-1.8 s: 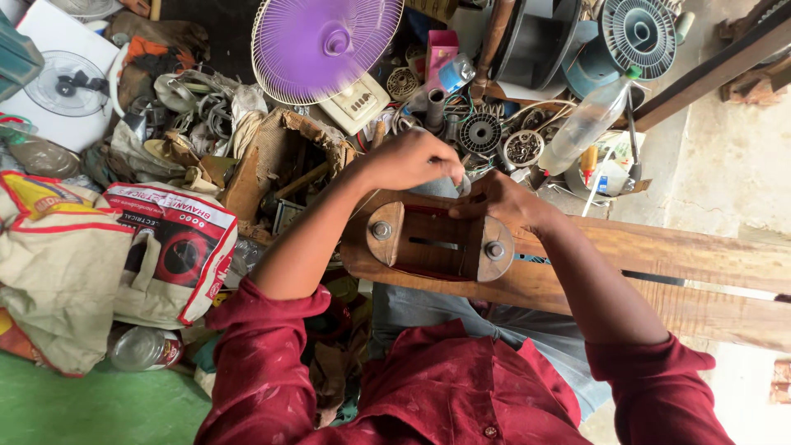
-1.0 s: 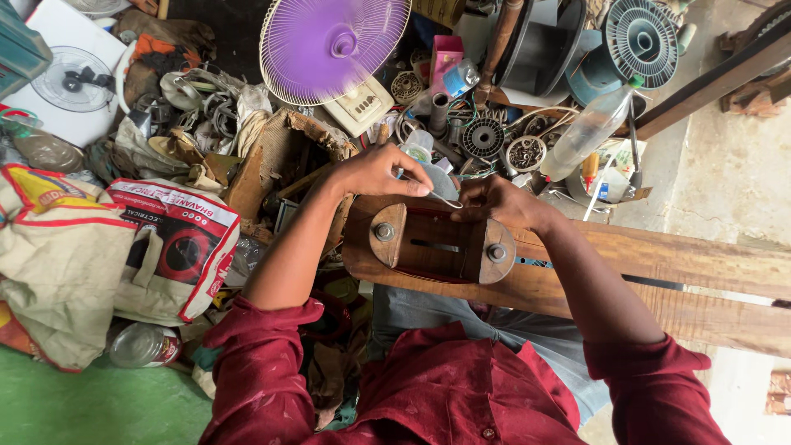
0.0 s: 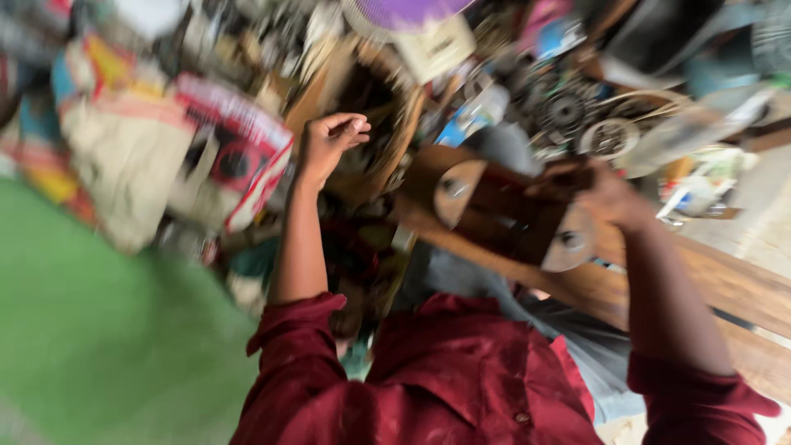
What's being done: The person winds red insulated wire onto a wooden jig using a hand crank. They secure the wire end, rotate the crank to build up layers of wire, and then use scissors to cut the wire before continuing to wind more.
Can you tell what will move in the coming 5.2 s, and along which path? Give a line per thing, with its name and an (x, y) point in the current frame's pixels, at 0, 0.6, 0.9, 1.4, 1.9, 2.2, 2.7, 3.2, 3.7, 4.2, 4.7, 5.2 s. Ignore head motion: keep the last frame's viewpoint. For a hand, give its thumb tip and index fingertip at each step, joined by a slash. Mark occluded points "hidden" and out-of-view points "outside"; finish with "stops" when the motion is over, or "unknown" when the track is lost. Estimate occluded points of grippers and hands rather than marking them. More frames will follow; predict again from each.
long white string: hidden (358, 306) (356, 298) (363, 269) (374, 212) (420, 172) (438, 158) (426, 217) stops
left hand: (357, 123)/(362, 120) (350, 323)/(333, 311) (343, 303)/(345, 299) (353, 275)/(353, 271) (366, 157)/(362, 158) (413, 116)/(408, 117) (451, 96)/(446, 98) (504, 168)/(509, 158) (494, 177)/(508, 173) (501, 177)/(507, 172) (482, 190)/(499, 175) (495, 173)/(500, 172)
right hand: (586, 200)/(554, 167) (561, 197)/(566, 192) (564, 187)/(569, 187) (399, 297)/(379, 259) (382, 170)/(376, 160) (446, 119)/(434, 103) (486, 112)/(484, 102) (535, 177)/(531, 169) (527, 186)/(522, 179) (521, 184)/(517, 182) (523, 200)/(524, 190) (522, 197)/(526, 193)

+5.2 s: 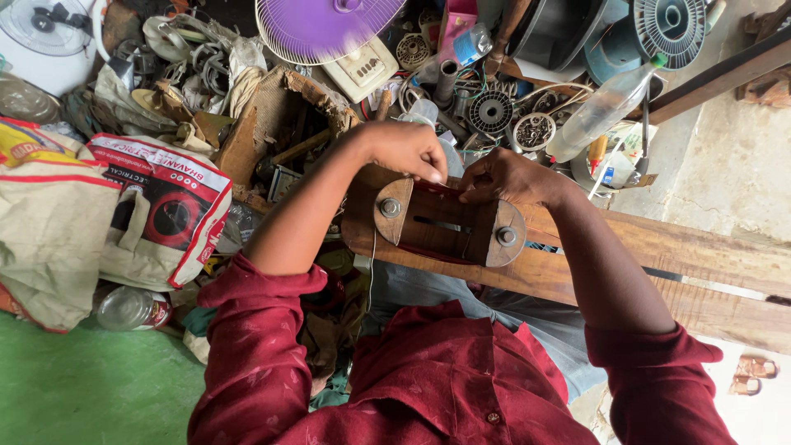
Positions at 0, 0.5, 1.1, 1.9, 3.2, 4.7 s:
right hand: (463, 201)/(467, 196) (465, 201)/(464, 193) (464, 201)/(464, 193) (495, 214)/(506, 194) (453, 182)/(449, 178) (457, 198)/(455, 184)

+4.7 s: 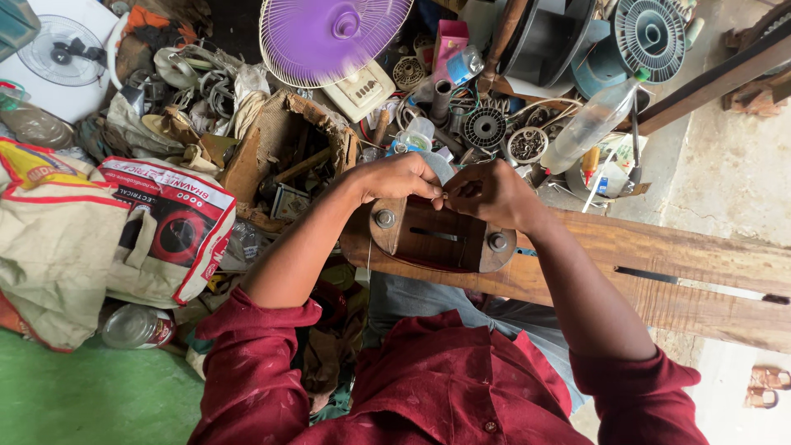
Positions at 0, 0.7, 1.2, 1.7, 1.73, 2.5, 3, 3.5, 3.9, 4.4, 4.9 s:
long white string: (370, 247) (369, 246) (394, 245) (442, 198) (443, 199) (447, 226) (428, 186) (452, 193) (454, 173) (449, 161) (451, 173)
left hand: (438, 196)/(437, 206) (441, 200)/(444, 206) (426, 186)/(418, 204) (433, 200)/(418, 210) (433, 199)/(419, 210) (435, 232)/(419, 234) (427, 168)/(421, 169) (442, 198)/(433, 185) (455, 181)/(448, 169) (439, 166)/(440, 165) (441, 168)/(441, 164)
right hand: (453, 207)/(450, 194) (461, 208)/(454, 189) (455, 190)/(452, 175) (459, 191)/(454, 183) (460, 190)/(455, 182) (463, 170)/(456, 172) (465, 182)/(454, 176) (454, 150)/(448, 160) (462, 132)/(451, 143) (464, 137)/(457, 149) (453, 173)/(452, 165)

